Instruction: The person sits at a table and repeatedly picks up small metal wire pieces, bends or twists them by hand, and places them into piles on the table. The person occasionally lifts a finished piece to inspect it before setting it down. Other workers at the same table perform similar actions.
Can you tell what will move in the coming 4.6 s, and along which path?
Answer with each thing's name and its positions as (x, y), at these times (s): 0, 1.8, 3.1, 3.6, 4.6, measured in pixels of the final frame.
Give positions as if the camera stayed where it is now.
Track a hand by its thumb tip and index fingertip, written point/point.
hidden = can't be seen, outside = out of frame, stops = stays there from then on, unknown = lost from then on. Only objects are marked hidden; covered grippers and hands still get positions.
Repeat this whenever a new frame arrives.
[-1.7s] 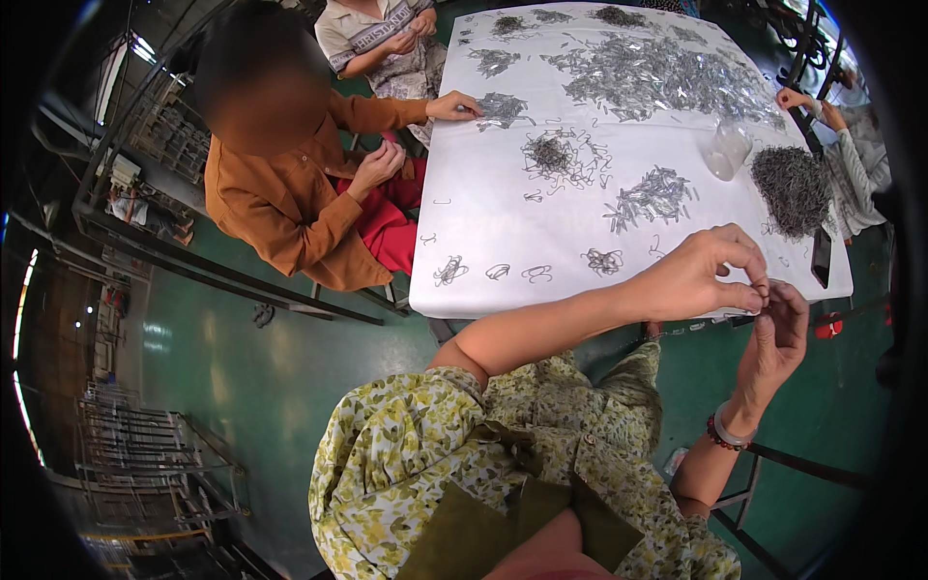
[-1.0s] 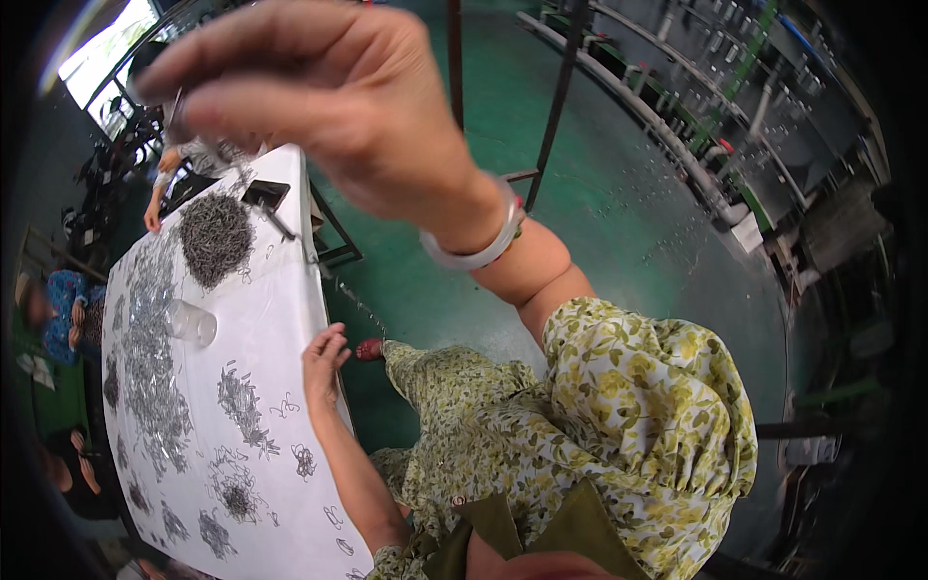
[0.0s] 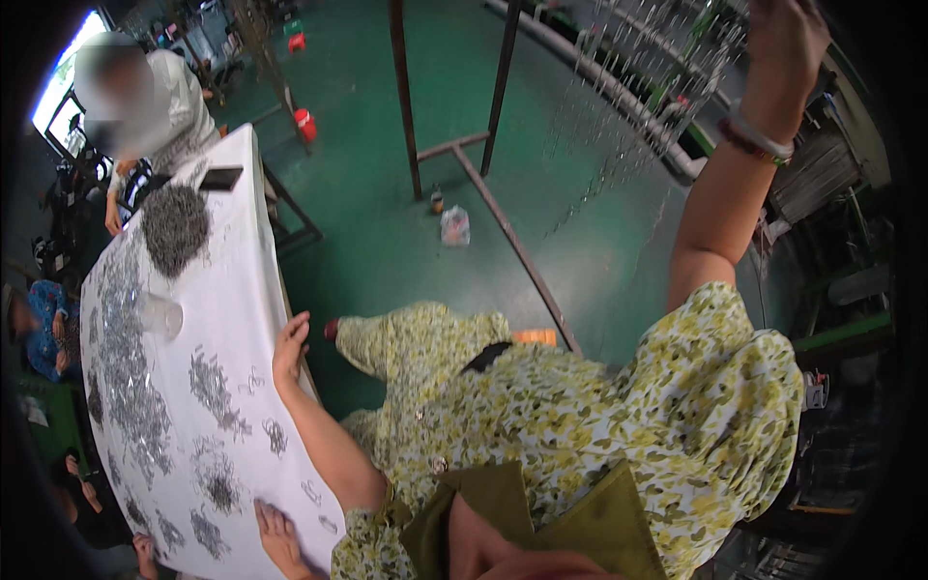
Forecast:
left hand: (309, 323)/(308, 313) (317, 327)/(314, 314) (265, 485)/(263, 483) (240, 467)/(238, 467) (238, 461)/(232, 460)

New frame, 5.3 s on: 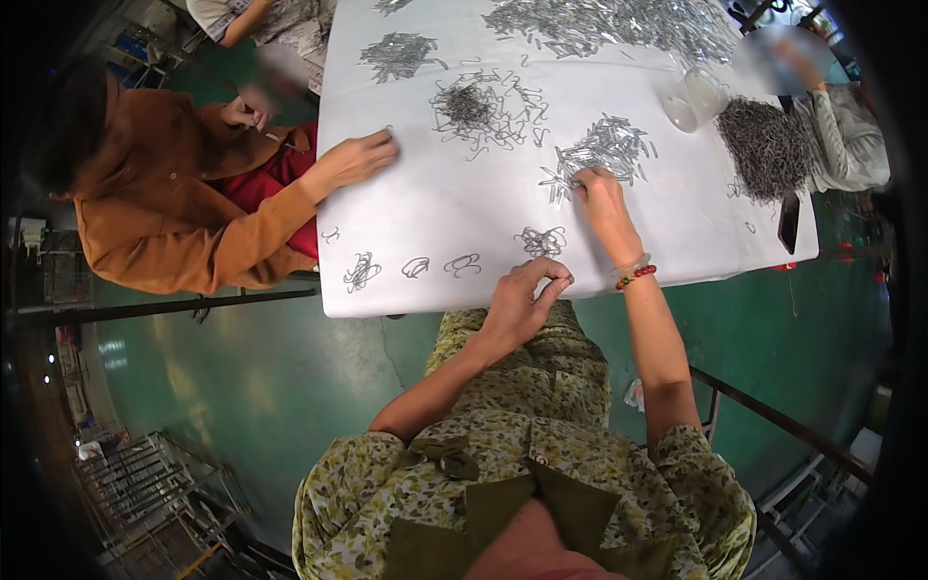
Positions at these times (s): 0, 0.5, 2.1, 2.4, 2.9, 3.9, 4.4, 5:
short chain of metal hooks and clips: (570, 280) (582, 214) (656, 205) (651, 201) (671, 215) (651, 207) (617, 269) hidden
left hand: (563, 282)/(560, 275) (572, 219)/(573, 208) (451, 144)/(443, 141) (403, 205)/(405, 199) (367, 256)/(362, 238) (463, 149)/(458, 134) (609, 272)/(611, 264) (628, 265)/(633, 259)
right hand: (583, 188)/(579, 176) (588, 223)/(588, 211) (671, 196)/(675, 184) (670, 194)/(675, 182) (697, 213)/(699, 197) (658, 213)/(665, 192) (620, 274)/(626, 259) (659, 263)/(665, 245)

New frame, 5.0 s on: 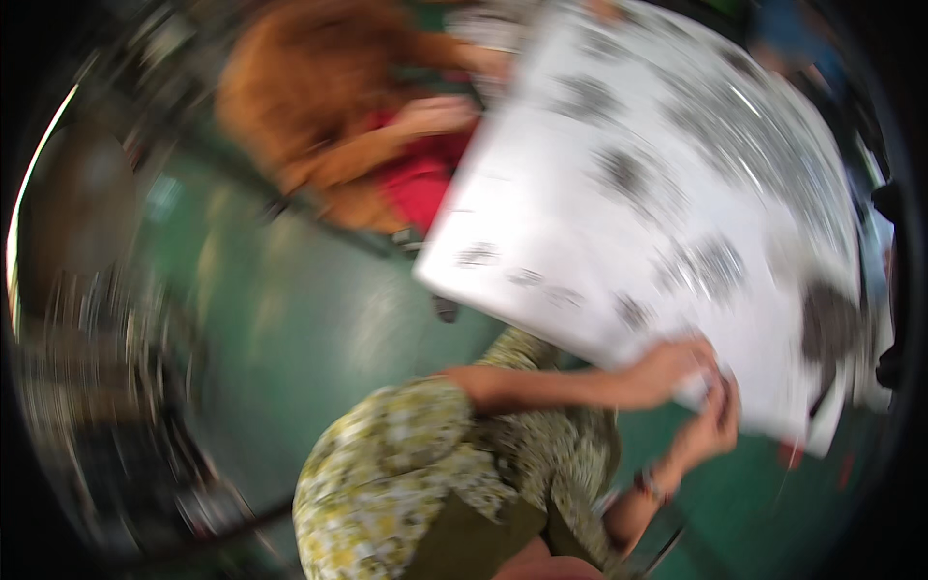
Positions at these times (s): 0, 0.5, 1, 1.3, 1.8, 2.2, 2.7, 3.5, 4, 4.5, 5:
short chain of metal hooks and clips: hidden hidden hidden hidden (705, 415) (703, 413) (693, 422) (701, 434) (698, 436) (703, 446) (706, 427)
left hand: (707, 368)/(710, 367) (705, 390)/(705, 380) (698, 394)/(699, 383) (684, 417)/(692, 407) (697, 415)/(700, 408) (694, 409)/(696, 404) (688, 417)/(690, 417) (698, 430)/(699, 430) (691, 338)/(700, 331) (671, 221)/(667, 220) (726, 375)/(724, 375)
right hand: (722, 385)/(733, 373) (733, 291)/(741, 274) (729, 282)/(738, 266) (735, 346)/(745, 332) (705, 423)/(716, 416) (699, 421)/(709, 416) (701, 428)/(710, 423) (709, 444)/(717, 439) (712, 447)/(718, 445) (718, 456)/(724, 455) (719, 431)/(724, 422)

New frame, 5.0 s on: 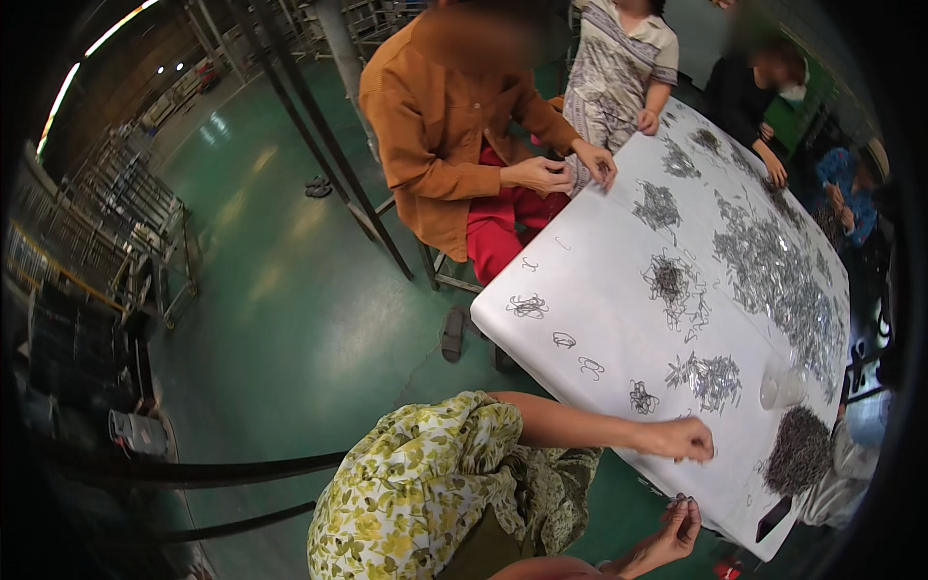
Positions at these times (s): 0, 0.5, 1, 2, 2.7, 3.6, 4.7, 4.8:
short chain of metal hooks and clips: (676, 500) (694, 499) (704, 506) (672, 503) (664, 518) (682, 538) (662, 526) (661, 528)
left hand: (704, 459)/(701, 460) (689, 503)/(689, 493) (691, 502)/(699, 496) (664, 500)/(670, 496) (660, 514)/(664, 509) (672, 532)/(674, 529) (684, 314)/(687, 309) (690, 335)/(690, 332)
right hand: (686, 505)/(691, 499) (697, 503)/(703, 496) (698, 513)/(709, 507) (720, 427)/(717, 424) (694, 527)/(703, 523) (688, 543)/(693, 539) (670, 538)/(682, 536) (668, 535)/(680, 532)

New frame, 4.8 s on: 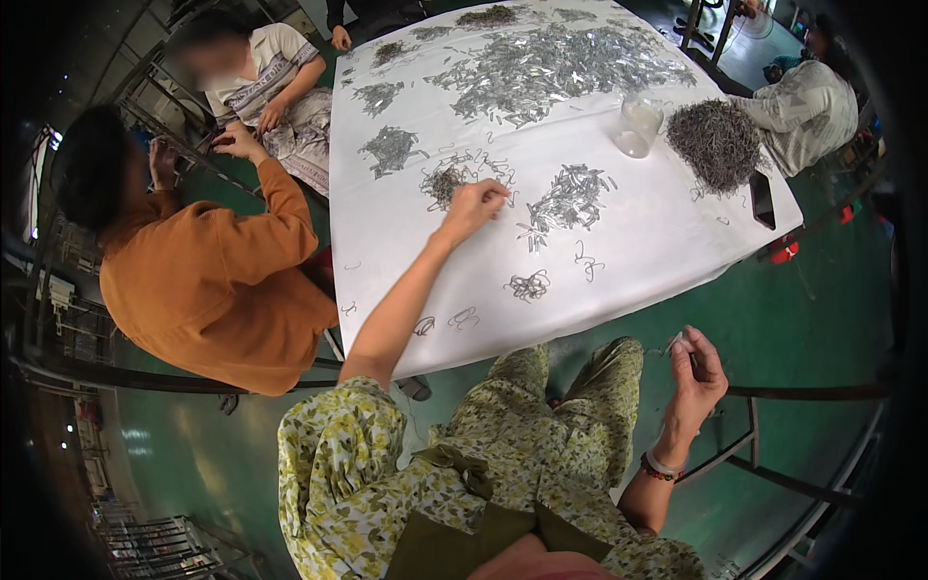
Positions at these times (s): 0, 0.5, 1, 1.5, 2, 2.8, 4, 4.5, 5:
short chain of metal hooks and clips: (664, 349) (651, 342) (651, 345) (641, 342) (630, 342) (642, 338) (643, 318) (650, 276) hidden
left hand: (505, 200)/(505, 197) (638, 331)/(641, 329) (642, 347)/(643, 343) (630, 345)/(632, 337) (616, 346)/(620, 338) (630, 346)/(634, 333) (633, 319)/(634, 310) (645, 323)/(640, 317) (639, 339)/(637, 332)
right hand: (677, 346)/(686, 332) (654, 350)/(661, 338) (650, 355)/(656, 346) (626, 253)/(620, 242) (623, 255)/(622, 249) (653, 340)/(660, 330) (641, 327)/(651, 313) (658, 248)/(656, 244) (594, 198)/(598, 192)

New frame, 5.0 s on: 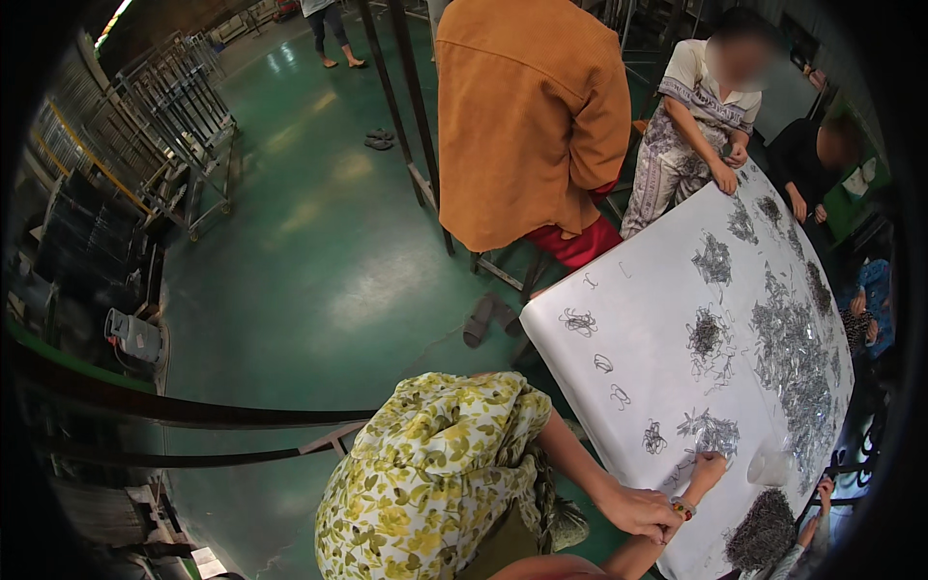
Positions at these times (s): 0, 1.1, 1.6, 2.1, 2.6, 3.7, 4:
short chain of metal hooks and clips: hidden hidden (669, 545) (663, 544) (663, 545) (645, 548) (636, 547)
left hand: (655, 542)/(659, 538) (654, 548)/(659, 543) (666, 540)/(672, 535) (654, 537)/(657, 533) (651, 541)/(658, 540) (694, 384)/(696, 382) (694, 395)/(700, 390)
right hand: (711, 450)/(715, 451) (713, 468)/(713, 466) (671, 548)/(669, 544) (665, 549)/(663, 547) (658, 549)/(660, 549) (641, 553)/(647, 551) (641, 554)/(648, 552)

